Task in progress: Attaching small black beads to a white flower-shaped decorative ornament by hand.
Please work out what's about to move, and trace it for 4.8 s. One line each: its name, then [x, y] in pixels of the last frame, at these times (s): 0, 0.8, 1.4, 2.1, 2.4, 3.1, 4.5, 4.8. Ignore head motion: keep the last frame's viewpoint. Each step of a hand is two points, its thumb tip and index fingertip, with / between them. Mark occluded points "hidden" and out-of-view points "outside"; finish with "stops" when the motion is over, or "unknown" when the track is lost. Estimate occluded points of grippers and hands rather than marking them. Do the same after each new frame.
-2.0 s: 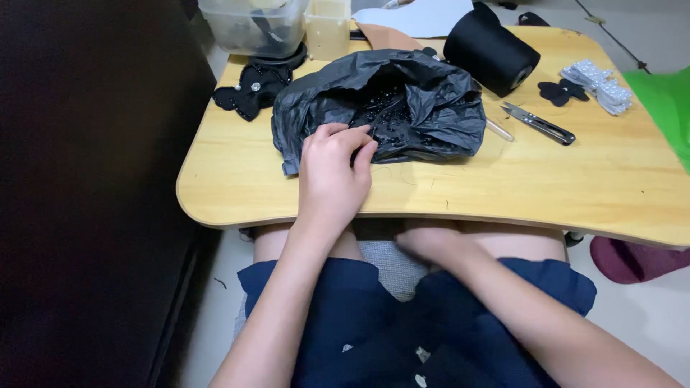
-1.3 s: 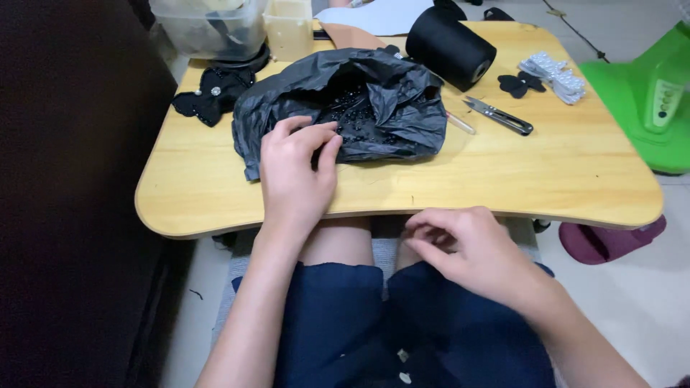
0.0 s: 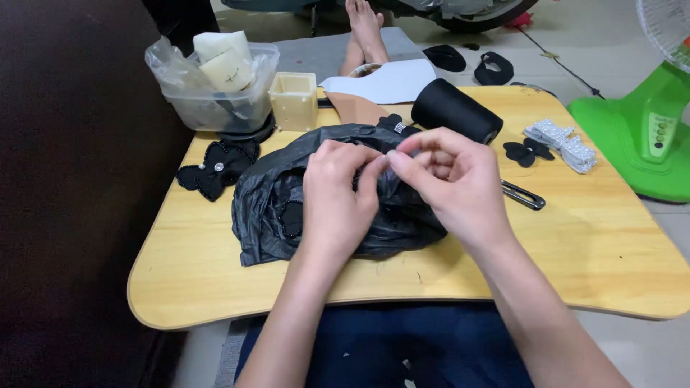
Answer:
black fabric flower with rhinestone center: [293, 219] [348, 210] [387, 204] [381, 202] [389, 211] [387, 202] [340, 196] [310, 196]
sewing needle with black thread: hidden hidden hidden [406, 171] [403, 171] [403, 169] [431, 158] [452, 148]
left hand: [384, 158]/[384, 166] [370, 154]/[376, 177] [387, 167]/[389, 180] [387, 186]/[395, 176] [394, 189]/[401, 181] [396, 174]/[400, 167] [341, 163]/[343, 156] [308, 164]/[311, 163]
right hand: [393, 158]/[399, 152] [485, 109]/[479, 123] [395, 166]/[381, 168] [413, 176]/[418, 179] [411, 174]/[417, 170] [409, 173]/[414, 167] [436, 164]/[436, 158] [461, 150]/[463, 154]

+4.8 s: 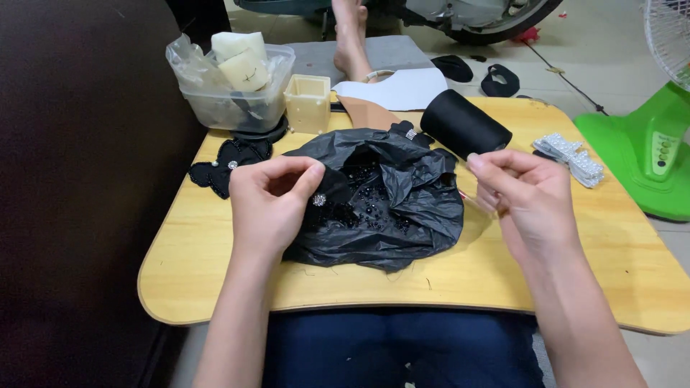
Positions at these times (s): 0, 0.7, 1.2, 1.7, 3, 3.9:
black fabric flower with rhinestone center: [320, 199] [382, 202] [390, 200] [392, 199] hidden [386, 214]
sewing needle with black thread: [464, 160] [391, 169] [398, 174] [399, 174] hidden [414, 178]
left hand: [320, 168]/[323, 168] [377, 166]/[382, 161] [384, 165]/[387, 157] [386, 164]/[391, 160] [400, 176]/[401, 178] [403, 181]/[403, 188]
right hand: [473, 161]/[474, 165] [397, 186]/[391, 182] [404, 185]/[397, 185] [405, 187]/[398, 187] [497, 118]/[481, 132] [424, 182]/[424, 192]

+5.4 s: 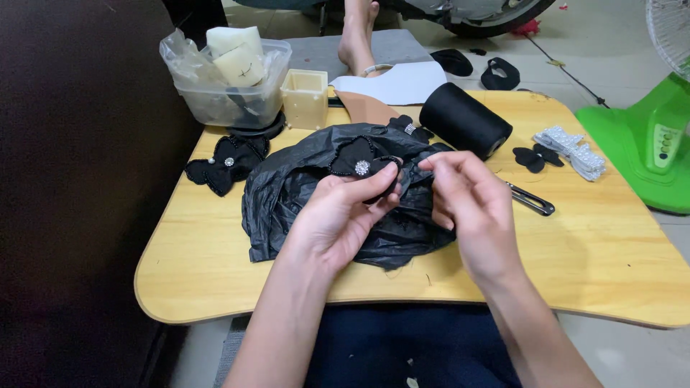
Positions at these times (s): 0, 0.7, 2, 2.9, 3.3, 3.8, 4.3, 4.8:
black fabric flower with rhinestone center: [362, 168] [367, 178] [378, 182] [368, 177] [313, 172] [304, 170] [330, 176] [341, 183]
sewing needle with black thread: hidden [411, 183] [415, 189] hidden hidden hidden [389, 174] [378, 184]
left hand: [399, 169]/[396, 170] [401, 179]/[400, 190] [412, 185]/[409, 198] [396, 189]/[378, 197] [334, 182]/[319, 202] [322, 173]/[344, 165] [360, 181]/[359, 189] [372, 188]/[365, 196]
right hand: [440, 169]/[420, 165] [419, 173]/[416, 172] [421, 182]/[422, 181] [399, 179]/[385, 183] [463, 136]/[452, 140] [467, 137]/[457, 145] [396, 164]/[389, 161] [387, 170]/[382, 169]

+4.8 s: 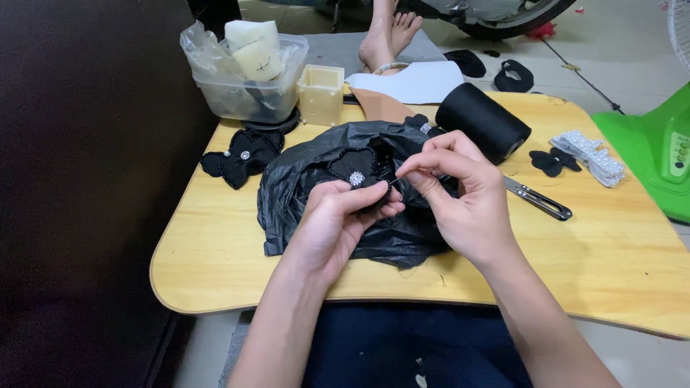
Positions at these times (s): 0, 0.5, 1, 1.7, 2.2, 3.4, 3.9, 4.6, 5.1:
black fabric flower with rhinestone center: [357, 179] [358, 179] [361, 181] [362, 179] [356, 170] [396, 214] [383, 233] [395, 232] [374, 225]
left hand: [388, 185]/[380, 194] [389, 186]/[382, 195] [391, 189]/[381, 199] [393, 186]/[382, 195] [387, 172]/[368, 184] [406, 174]/[403, 163] [404, 208]/[405, 201] [410, 204]/[411, 200] [394, 201]/[394, 194]
right hand: [404, 168]/[399, 166] [407, 170]/[403, 173] [404, 174]/[402, 179] [397, 183]/[392, 175] [389, 182]/[395, 187] [418, 178]/[414, 179] [413, 210]/[426, 231] [411, 193]/[445, 207] [405, 194]/[437, 218]

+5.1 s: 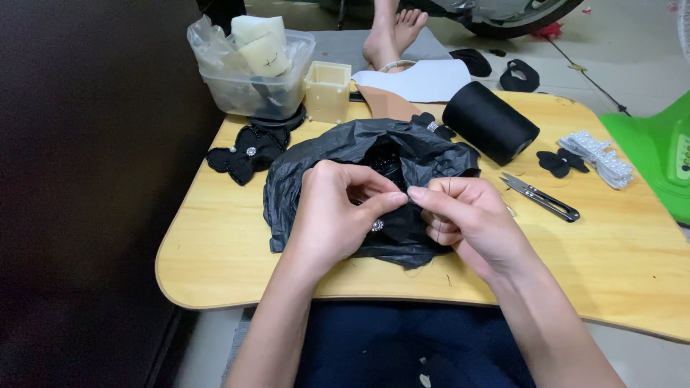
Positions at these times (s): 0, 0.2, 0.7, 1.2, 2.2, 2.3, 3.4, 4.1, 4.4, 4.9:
black fabric flower with rhinestone center: [379, 225] [364, 222] [346, 231] [353, 231] [365, 211] [367, 212] [376, 216] [383, 219] stops
left hand: [400, 201]/[400, 194] [381, 193]/[381, 188] [365, 203]/[367, 196] [372, 200]/[373, 193] [376, 181]/[382, 181] [376, 184]/[382, 180] [394, 180]/[395, 178] [399, 184]/[399, 179] [395, 181]/[396, 178] [396, 182]/[397, 184]
right hand: [411, 194]/[443, 219] [389, 220]/[412, 229] [368, 220]/[363, 226] [381, 212]/[386, 232] [396, 192]/[405, 217] [396, 192]/[404, 218] [405, 196]/[412, 219] [409, 195]/[415, 218] [405, 197]/[411, 219] [419, 188]/[415, 190]

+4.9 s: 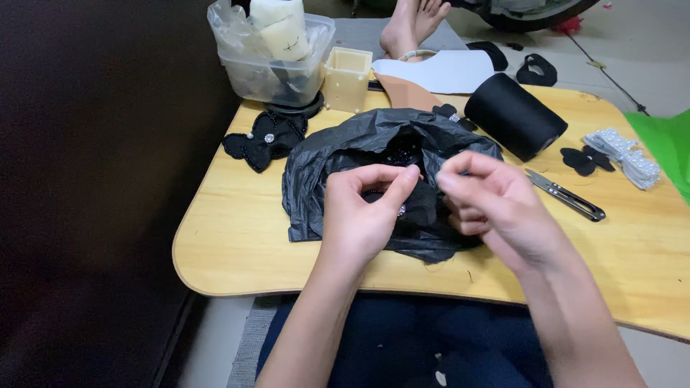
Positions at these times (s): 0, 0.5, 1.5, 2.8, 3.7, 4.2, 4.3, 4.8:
black fabric flower with rhinestone center: [405, 210] [506, 203] [530, 214] stops
sewing needle with black thread: [424, 179] [559, 144] [414, 202] [405, 200] [416, 221] [419, 218] [417, 214] [419, 223]
left hand: [418, 173]/[418, 176] [512, 174]/[507, 176] [377, 200]/[381, 187] [387, 233]/[393, 203] [398, 238]/[392, 203] [398, 237]/[392, 202] [398, 237]/[392, 202] [395, 231]/[390, 203]
right hand: [442, 181]/[436, 182] [581, 122]/[545, 138] [426, 196]/[419, 199] [424, 208]/[406, 196] [433, 224]/[430, 227] [434, 220]/[429, 223] [436, 218]/[429, 220] [438, 226]/[432, 229]

